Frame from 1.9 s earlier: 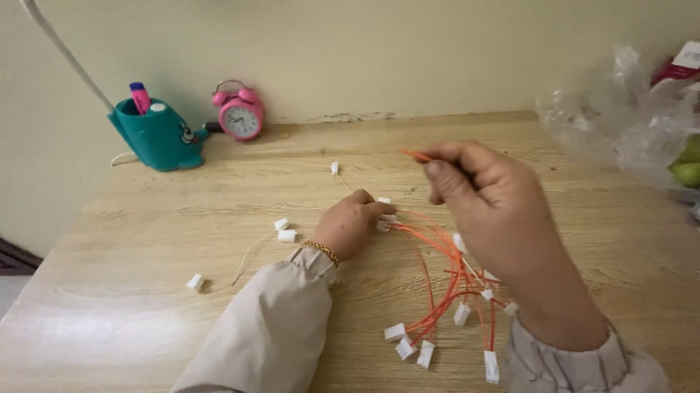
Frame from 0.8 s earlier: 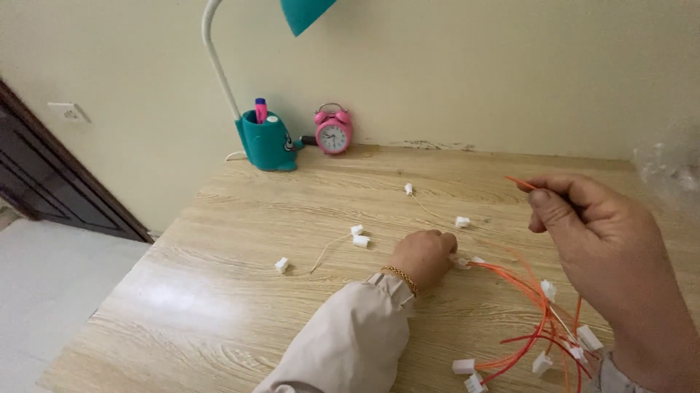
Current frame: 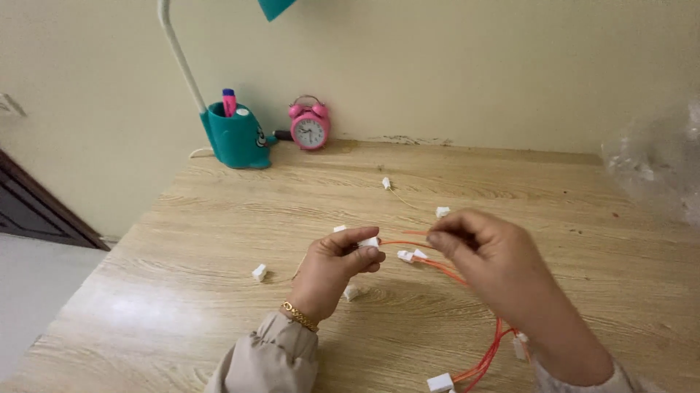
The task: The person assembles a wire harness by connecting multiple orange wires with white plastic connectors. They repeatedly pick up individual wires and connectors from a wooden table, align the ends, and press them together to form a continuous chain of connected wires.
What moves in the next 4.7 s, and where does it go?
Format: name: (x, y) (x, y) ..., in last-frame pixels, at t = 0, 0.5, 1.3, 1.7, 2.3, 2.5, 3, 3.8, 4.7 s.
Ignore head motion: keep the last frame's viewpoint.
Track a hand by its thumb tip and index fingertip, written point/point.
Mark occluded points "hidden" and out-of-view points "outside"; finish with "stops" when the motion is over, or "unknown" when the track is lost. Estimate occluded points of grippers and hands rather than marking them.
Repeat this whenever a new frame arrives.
orange wire with white rectangular connector: (410, 243) (400, 258) (400, 264) (400, 266) (400, 253) (406, 244) (405, 250) (408, 225) (408, 225)
bundle of orange and red wires with white connectors: (517, 313) (517, 313) (517, 313) (517, 313) (517, 313) (517, 313) (517, 313) (517, 313) (492, 315)
left hand: (378, 251)/(379, 232) (374, 256)/(383, 243) (382, 264)/(387, 254) (385, 263)/(390, 256) (381, 253)/(386, 238) (375, 254)/(379, 225) (382, 264)/(386, 227) (347, 257)/(344, 231) (345, 254)/(348, 238)
right hand: (432, 240)/(427, 234) (409, 258)/(405, 260) (403, 264)/(402, 269) (403, 264)/(402, 267) (403, 247)/(401, 248) (411, 243)/(407, 241) (410, 250)/(405, 245) (467, 296)/(465, 299) (490, 346)/(485, 336)

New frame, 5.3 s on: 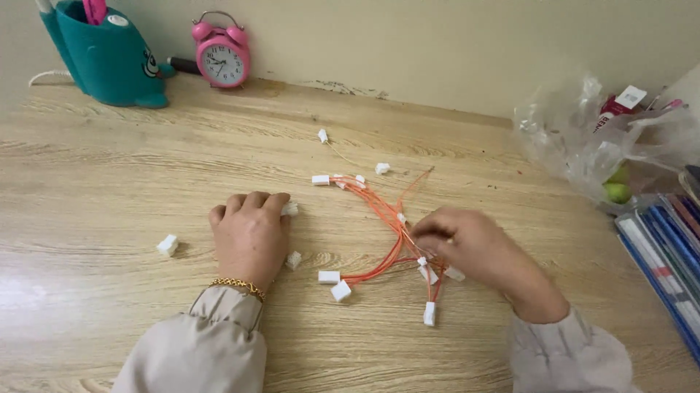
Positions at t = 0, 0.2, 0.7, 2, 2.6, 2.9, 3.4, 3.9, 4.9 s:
white connector with white wire: hidden hidden hidden hidden (304, 189) (315, 189) stops
red wire with white connector: (488, 269) (488, 269) hidden (490, 231) (405, 172) (346, 203) (364, 208) (336, 202) (328, 203)
left hand: (284, 218)/(285, 200) (288, 218)/(285, 201) (286, 221)/(283, 206) (279, 196)/(290, 190) (304, 196)/(302, 169) (312, 198)/(312, 181) (304, 192)/(305, 185) (309, 191)/(312, 185) (307, 193)/(307, 189)
right hand: (420, 243)/(414, 235) (468, 221)/(467, 216) (429, 266)/(436, 254) (484, 236)/(484, 233) (396, 188)/(384, 176) (349, 211)/(336, 203) (370, 211)/(369, 211) (353, 208)/(351, 204) (346, 207)/(349, 207)

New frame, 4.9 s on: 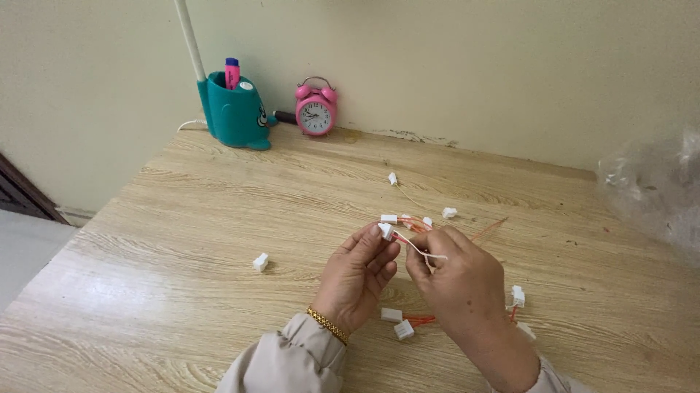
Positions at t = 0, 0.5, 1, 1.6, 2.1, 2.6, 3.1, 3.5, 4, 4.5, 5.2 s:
white connector with white wire: (386, 231) (391, 235) (387, 234) (389, 236) (385, 235) (351, 222) (344, 220) (349, 221) (366, 228) (360, 229) (330, 216)
red wire with white connector: (405, 241) (403, 243) (401, 243) hidden hidden (385, 247) (378, 243) (382, 245) (399, 262) (397, 247) (366, 234)
red wire with white connector: (473, 310) (473, 310) (473, 310) (473, 310) (473, 310) (473, 310) (470, 302) (467, 295) (464, 286) (443, 283) (411, 291)
bundle of orange and red wires with white connectors: (467, 281) (467, 281) (467, 281) (467, 281) (467, 281) (467, 281) (467, 279) (461, 280) (453, 272) (443, 271) (449, 265)
red and orange lead with white plug: (492, 370) (492, 370) (492, 370) (492, 370) (492, 370) (492, 370) (492, 370) (492, 370) (474, 355) (451, 366) (448, 366)
left hand: (378, 231)/(377, 227) (384, 235)/(384, 229) (384, 237)/(380, 230) (388, 244)/(380, 234) (381, 242)/(374, 230) (348, 223)/(338, 215) (345, 221)/(336, 214) (353, 222)/(345, 214) (366, 231)/(359, 224) (362, 231)/(353, 227) (334, 218)/(322, 214)
right hand: (414, 247)/(417, 247) (406, 250)/(412, 249) (405, 249)/(411, 247) (403, 250)/(406, 254) (400, 253)/(398, 246) (508, 285)/(501, 275) (471, 315)/(477, 309) (461, 317)/(460, 310) (462, 276)/(447, 275) (443, 286)/(430, 283) (416, 296)/(408, 293)

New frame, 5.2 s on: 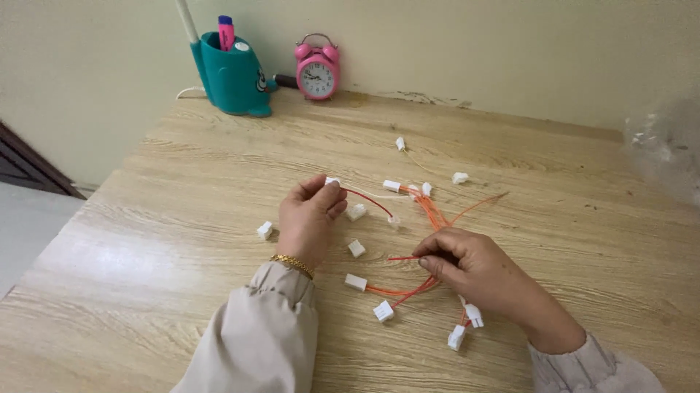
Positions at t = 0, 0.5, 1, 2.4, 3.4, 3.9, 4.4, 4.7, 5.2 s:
white connector with white wire: (332, 182) hidden hidden (334, 209) stops
red wire with white connector: (370, 200) (378, 237) stops
red wire with white connector: (418, 258) (403, 259) (408, 246) (418, 238) (436, 252) stops
orange wire with bare metal tip: (478, 204) (478, 204) (478, 204) (478, 204) (487, 200) (494, 195) (471, 208) (497, 199) (512, 163)
left hand: (338, 184)/(326, 181) (337, 209)/(329, 197) (370, 216)/(356, 207) (413, 235)/(417, 221) (392, 239)/(397, 223) (370, 205)/(380, 193) (341, 190)/(358, 177) (341, 190)/(355, 175) (329, 186)/(343, 169)
right hand: (422, 263)/(415, 259) (409, 261)/(402, 260) (415, 250)/(408, 246) (425, 239)/(424, 236) (490, 197)/(483, 195) (501, 201)/(499, 198) (468, 193)/(485, 203) (504, 175)/(501, 185) (498, 173)/(497, 171)

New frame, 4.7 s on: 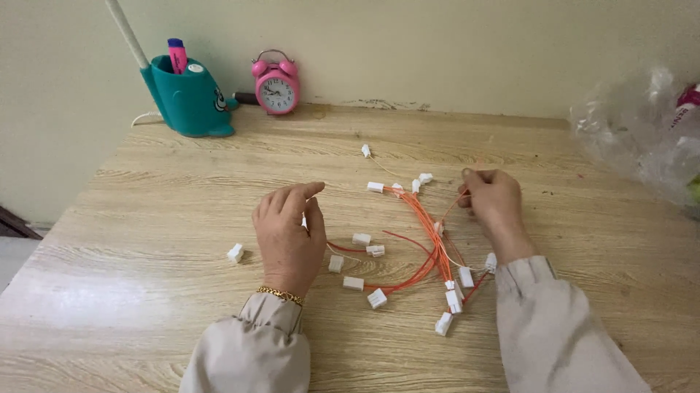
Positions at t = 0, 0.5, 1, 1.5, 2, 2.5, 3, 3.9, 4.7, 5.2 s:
orange wire with bare metal tip: (462, 196) (465, 162) (453, 156) (451, 161) (423, 174) (386, 200) (393, 198) (387, 201) (396, 199) (399, 198)
thin yellow wire with white connectors: (425, 178) (425, 178) (425, 178) (394, 175) (358, 172) (358, 188) (361, 189) (359, 188) (382, 190) hidden
left hand: (310, 203)/(323, 187) (298, 201)/(309, 182) (424, 176)/(425, 160) (424, 177)/(419, 175) (352, 165)/(353, 161) (352, 187)/(353, 181) (352, 184)/(355, 182) (352, 186)/(352, 184) (384, 194)/(375, 184) (340, 188)/(327, 177)
right hand: (467, 173)/(465, 182) (460, 171)/(459, 170) (458, 167)/(449, 170) (455, 169)/(453, 168) (431, 177)/(430, 179) (395, 203)/(397, 203) (401, 203)/(407, 204) (396, 207)/(400, 209) stops

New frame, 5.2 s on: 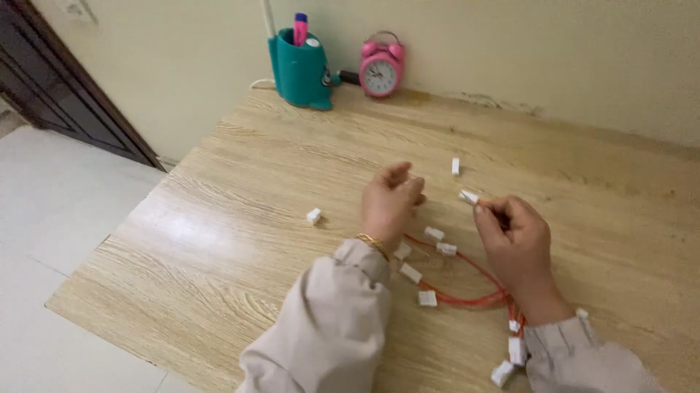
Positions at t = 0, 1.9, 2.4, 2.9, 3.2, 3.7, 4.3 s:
orange wire with bare metal tip: (481, 203) hidden hidden hidden (515, 202) (527, 183) (514, 183)
red and orange lead with white plug: (502, 373) (502, 373) (502, 373) (502, 373) (494, 361) (481, 340) (495, 328)

